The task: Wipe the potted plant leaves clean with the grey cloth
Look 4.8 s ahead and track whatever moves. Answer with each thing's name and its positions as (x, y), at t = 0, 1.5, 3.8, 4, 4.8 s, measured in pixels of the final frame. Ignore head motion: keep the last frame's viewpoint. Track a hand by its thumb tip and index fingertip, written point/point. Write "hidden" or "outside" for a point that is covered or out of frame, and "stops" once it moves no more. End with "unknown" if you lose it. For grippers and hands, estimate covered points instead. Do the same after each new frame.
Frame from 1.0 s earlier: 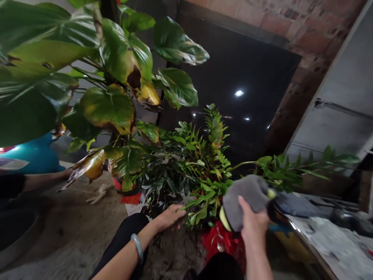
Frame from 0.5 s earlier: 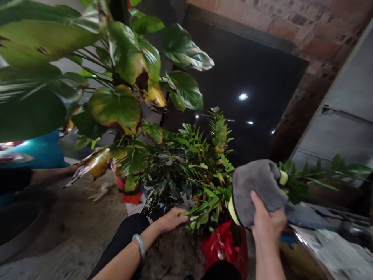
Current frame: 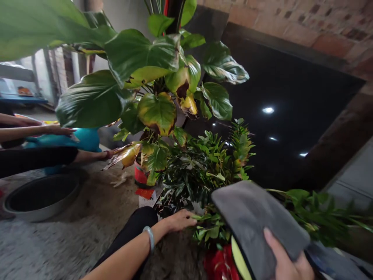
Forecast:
grey cloth with yellow underside: (256, 226) (167, 199) (171, 185) (165, 224) (193, 279)
right hand: (260, 221)/(268, 222) (184, 198)/(191, 188) (177, 190)/(182, 182) (176, 222)/(180, 212) (212, 266)/(213, 258)

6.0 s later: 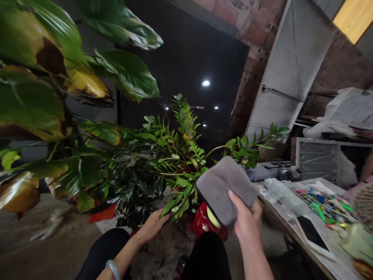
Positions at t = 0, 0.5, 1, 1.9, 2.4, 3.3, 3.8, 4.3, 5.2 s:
grey cloth with yellow underside: (226, 191) (205, 199) (192, 240) (202, 190) (165, 214) (128, 259) (122, 255) (114, 250) (154, 169)
right hand: (226, 192)/(229, 188) (218, 193)/(220, 180) (211, 227)/(209, 213) (199, 192)/(204, 185) (181, 207)/(177, 204) outside/(152, 257) (215, 180)/(199, 185) (184, 176)/(185, 183) (186, 184)/(187, 185)

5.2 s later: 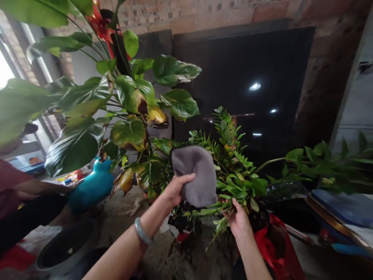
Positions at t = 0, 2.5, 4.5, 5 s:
grey cloth with yellow underside: (196, 175) (194, 171) (160, 213) (180, 230)
left hand: (196, 182)/(195, 178) (188, 176)/(189, 168) (152, 204)/(152, 200) (170, 216)/(173, 211)

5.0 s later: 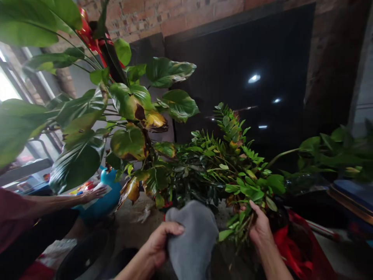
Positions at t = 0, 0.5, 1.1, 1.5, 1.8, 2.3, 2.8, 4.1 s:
grey cloth with yellow underside: (192, 240) (215, 234) (225, 204) (237, 157) (235, 158) (223, 170) (214, 180) (216, 146)
left hand: (179, 224)/(182, 219) (208, 215)/(209, 208) (221, 190)/(222, 186) (238, 156)/(234, 154) (235, 157)/(232, 152) (223, 165)/(224, 161) (218, 174)/(217, 169) (219, 148)/(211, 146)
right hand: (247, 201)/(249, 205) (245, 203)/(248, 205) (254, 208)/(255, 209) (252, 204)/(253, 207) (251, 204)/(253, 205) (251, 205)/(251, 207) (247, 204)/(247, 208) (243, 201)/(245, 206)

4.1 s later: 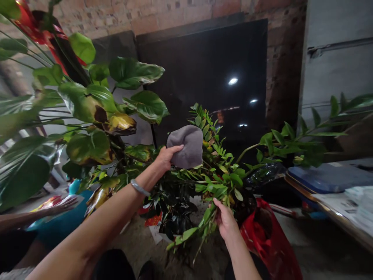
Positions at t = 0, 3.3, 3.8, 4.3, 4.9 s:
grey cloth with yellow underside: (186, 147) (154, 244) hidden hidden (184, 247)
left hand: (187, 149)/(182, 147) (146, 228)/(144, 227) unknown

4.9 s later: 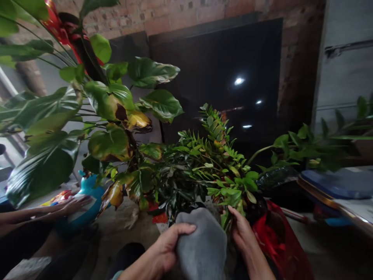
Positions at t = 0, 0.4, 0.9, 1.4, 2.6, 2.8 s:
grey cloth with yellow underside: (201, 244) (208, 202) (198, 176) (191, 177) (168, 202) (183, 263)
left hand: (193, 219)/(196, 220) (202, 194)/(204, 193) (195, 183)/(196, 181) (185, 185)/(185, 184) (162, 208)/(165, 205) (169, 250)/(177, 243)
right hand: (226, 205)/(229, 206) (234, 203)/(233, 203) (234, 204)/(235, 204) unknown

